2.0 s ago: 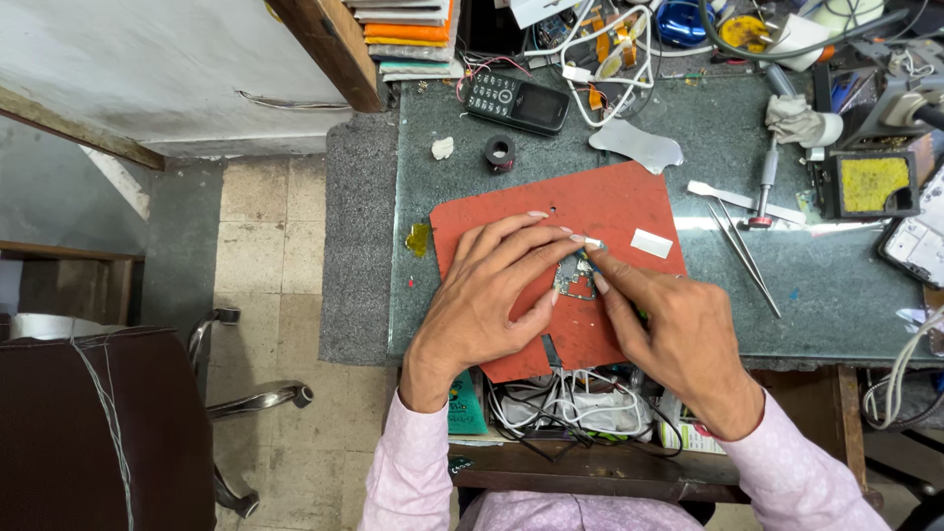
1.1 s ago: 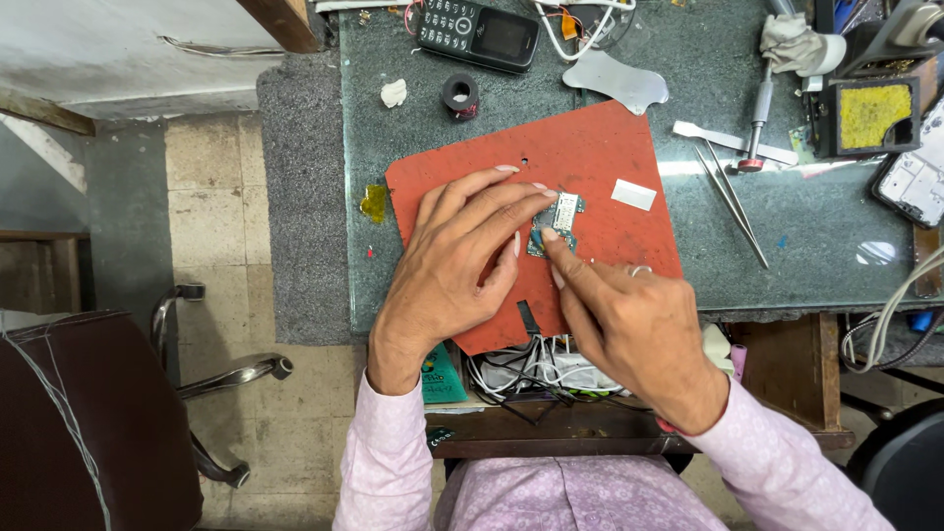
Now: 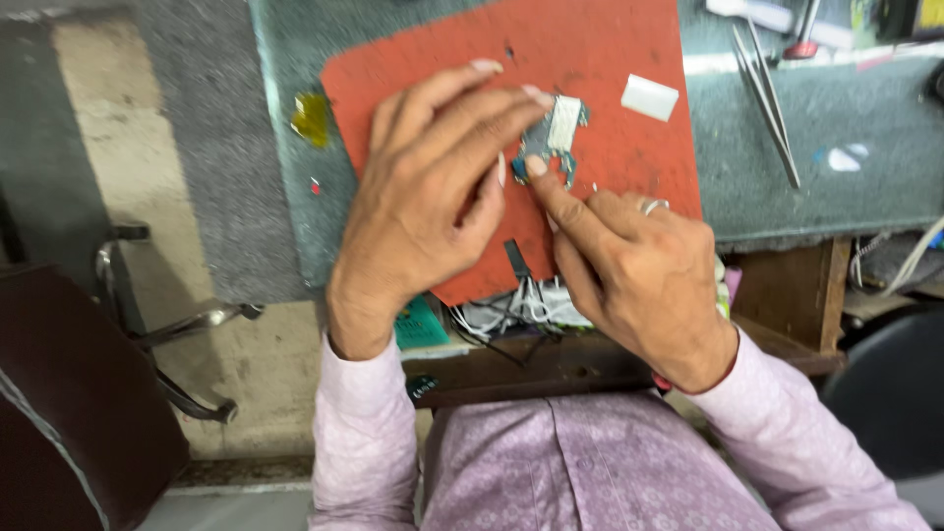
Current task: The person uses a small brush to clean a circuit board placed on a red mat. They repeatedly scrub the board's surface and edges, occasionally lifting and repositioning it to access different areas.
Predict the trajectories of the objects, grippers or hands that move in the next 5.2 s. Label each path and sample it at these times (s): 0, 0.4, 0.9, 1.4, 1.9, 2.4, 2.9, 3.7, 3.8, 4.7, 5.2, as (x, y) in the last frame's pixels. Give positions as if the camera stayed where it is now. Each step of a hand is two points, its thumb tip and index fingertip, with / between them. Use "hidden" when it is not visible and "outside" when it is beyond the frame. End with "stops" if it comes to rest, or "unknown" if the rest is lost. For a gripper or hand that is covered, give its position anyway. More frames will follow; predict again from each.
small green circuit board: (552, 139) (559, 139) (565, 129) (563, 135) (563, 131) stops
small blue and green brush: (521, 168) (536, 176) (543, 173) (543, 172) (540, 162) (537, 163) (538, 162) (534, 151) (545, 172) (537, 135) (535, 129)
left hand: (496, 163)/(534, 100) (499, 168)/(539, 93) (510, 155)/(548, 84) (509, 159)/(546, 92) (511, 154)/(547, 90) stops
right hand: (562, 227)/(536, 163) (576, 249)/(549, 176) (576, 241)/(553, 173) (574, 240)/(551, 173) (571, 231)/(544, 165) (569, 230)/(541, 165) (567, 231)/(543, 164) (567, 224)/(542, 157) (580, 238)/(555, 172) (571, 209)/(547, 141) (567, 200)/(544, 136)

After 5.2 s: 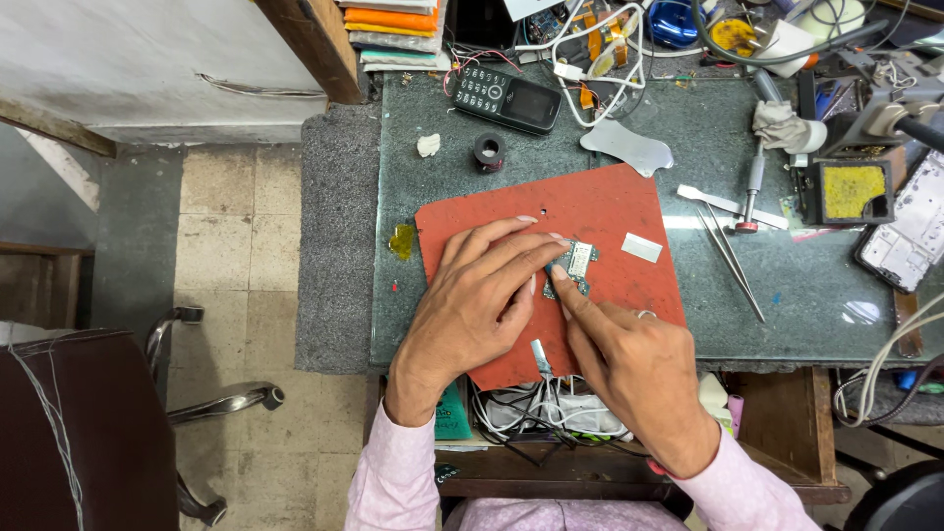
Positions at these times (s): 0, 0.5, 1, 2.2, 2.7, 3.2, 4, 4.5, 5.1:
small blue and green brush: (550, 268) (557, 260) hidden (571, 251) (567, 239) (563, 228) (560, 276) (560, 273) (552, 284)
right hand: (573, 323)/(557, 274) (578, 311)/(565, 265) (580, 298)/(569, 255) (573, 317)/(576, 259) (571, 308)/(572, 249) (569, 290)/(569, 234) (569, 341)/(566, 278) (572, 338)/(565, 278) (569, 346)/(558, 287)

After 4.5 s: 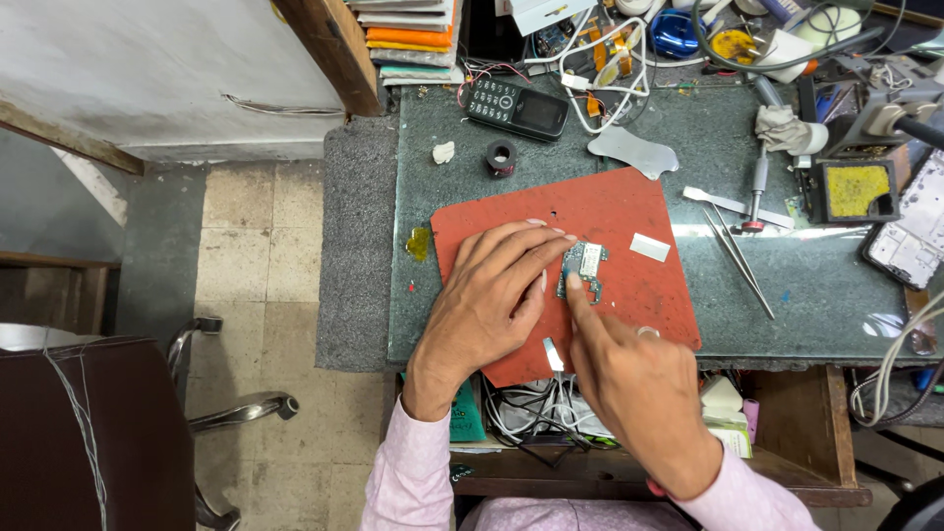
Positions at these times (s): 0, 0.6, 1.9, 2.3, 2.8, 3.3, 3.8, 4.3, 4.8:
small blue and green brush: (568, 274) (560, 285) (562, 285) (565, 297) (570, 285) (576, 266) (575, 241) (575, 237) hidden
right hand: (580, 338)/(572, 280) (577, 346)/(566, 288) (579, 344)/(568, 290) (584, 357)/(570, 301) (585, 345)/(574, 290) (589, 322)/(580, 272) (587, 300)/(580, 249) (589, 295)/(582, 244) (586, 299)/(577, 253)

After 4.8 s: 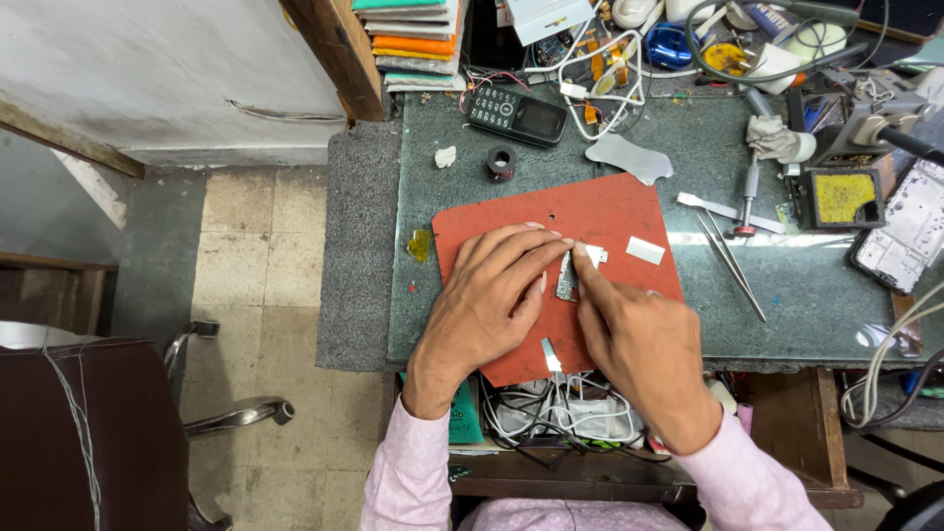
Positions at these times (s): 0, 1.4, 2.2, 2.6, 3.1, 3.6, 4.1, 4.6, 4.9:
small green circuit board: (571, 273) (583, 271) (582, 269) (583, 268) (583, 278) (579, 299) (580, 299) (584, 293) (578, 281)
small blue and green brush: hidden (565, 279) (560, 264) (567, 273) (605, 287) (626, 303) (643, 306) (626, 310) (605, 287)
left hand: (542, 282)/(562, 240) (538, 283)/(561, 242) (539, 284)/(568, 239) (538, 283)/(570, 239) (536, 286)/(573, 236) (547, 310)/(597, 260) (566, 324)/(548, 273) (569, 316)/(561, 263) (575, 313)/(550, 258)
right hand: (586, 298)/(577, 253) (583, 339)/(570, 283) (577, 321)/(567, 271) (585, 333)/(572, 278) (621, 344)/(615, 284) (631, 347)/(632, 288) (653, 345)/(654, 288) (631, 338)/(638, 287) (621, 336)/(619, 288)

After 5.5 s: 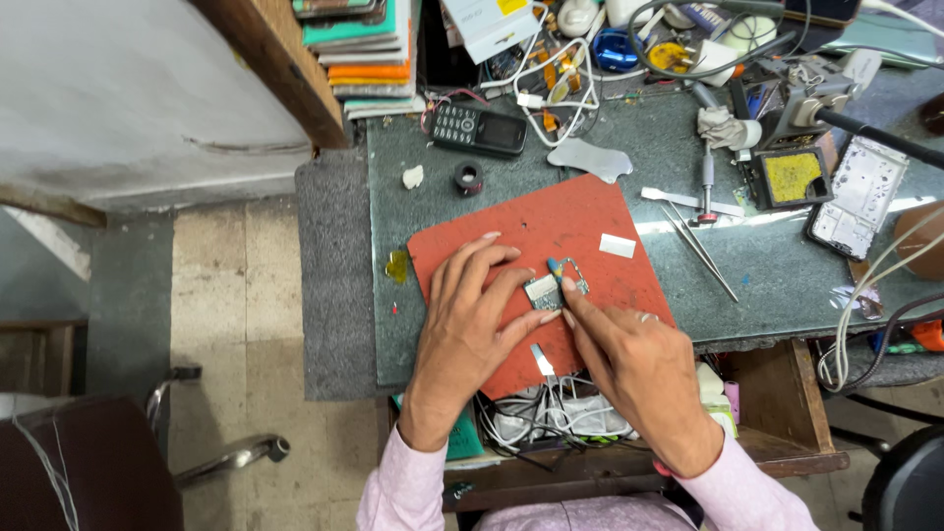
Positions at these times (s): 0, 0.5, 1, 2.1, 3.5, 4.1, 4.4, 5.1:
small blue and green brush: (559, 274) (574, 291) (569, 288) (602, 286) (605, 281) stops
left hand: (549, 318)/(525, 275) (548, 320)/(530, 278) (551, 321)/(532, 280) (548, 322)/(532, 278) (531, 304)/(534, 275) stops
right hand: (578, 328)/(568, 283) (588, 342)/(580, 300) (593, 342)/(579, 300) (657, 301)/(620, 278) (628, 298)/(579, 285) stops

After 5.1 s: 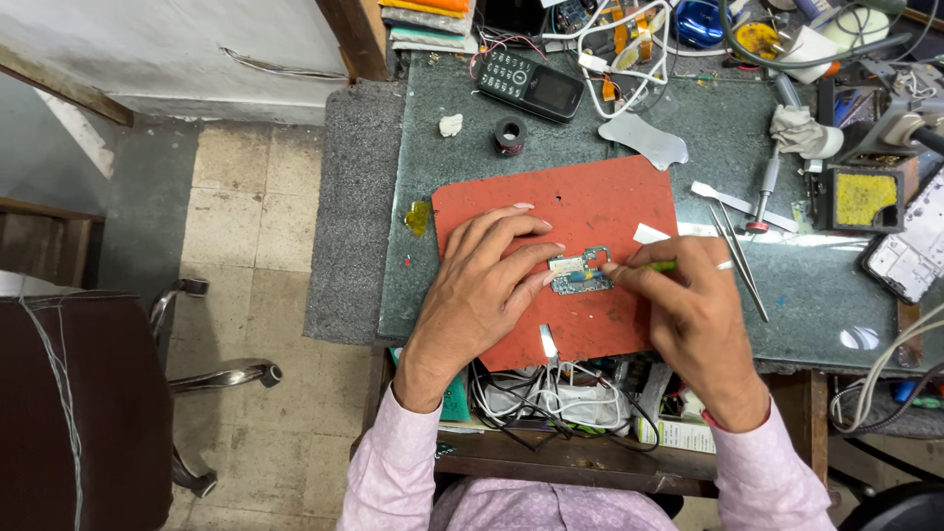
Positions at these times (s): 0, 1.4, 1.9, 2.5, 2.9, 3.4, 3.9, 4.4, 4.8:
small blue and green brush: (639, 268) (635, 278) (635, 283) (657, 277) (653, 271) (654, 275) (640, 276) (653, 270) (633, 277)
right hand: (656, 289)/(612, 269) (641, 303)/(606, 283) (646, 309)/(608, 286) (677, 295)/(640, 273) (664, 283)/(627, 266) (665, 295)/(624, 271) (648, 299)/(617, 282) (654, 292)/(621, 272) (647, 298)/(604, 279)

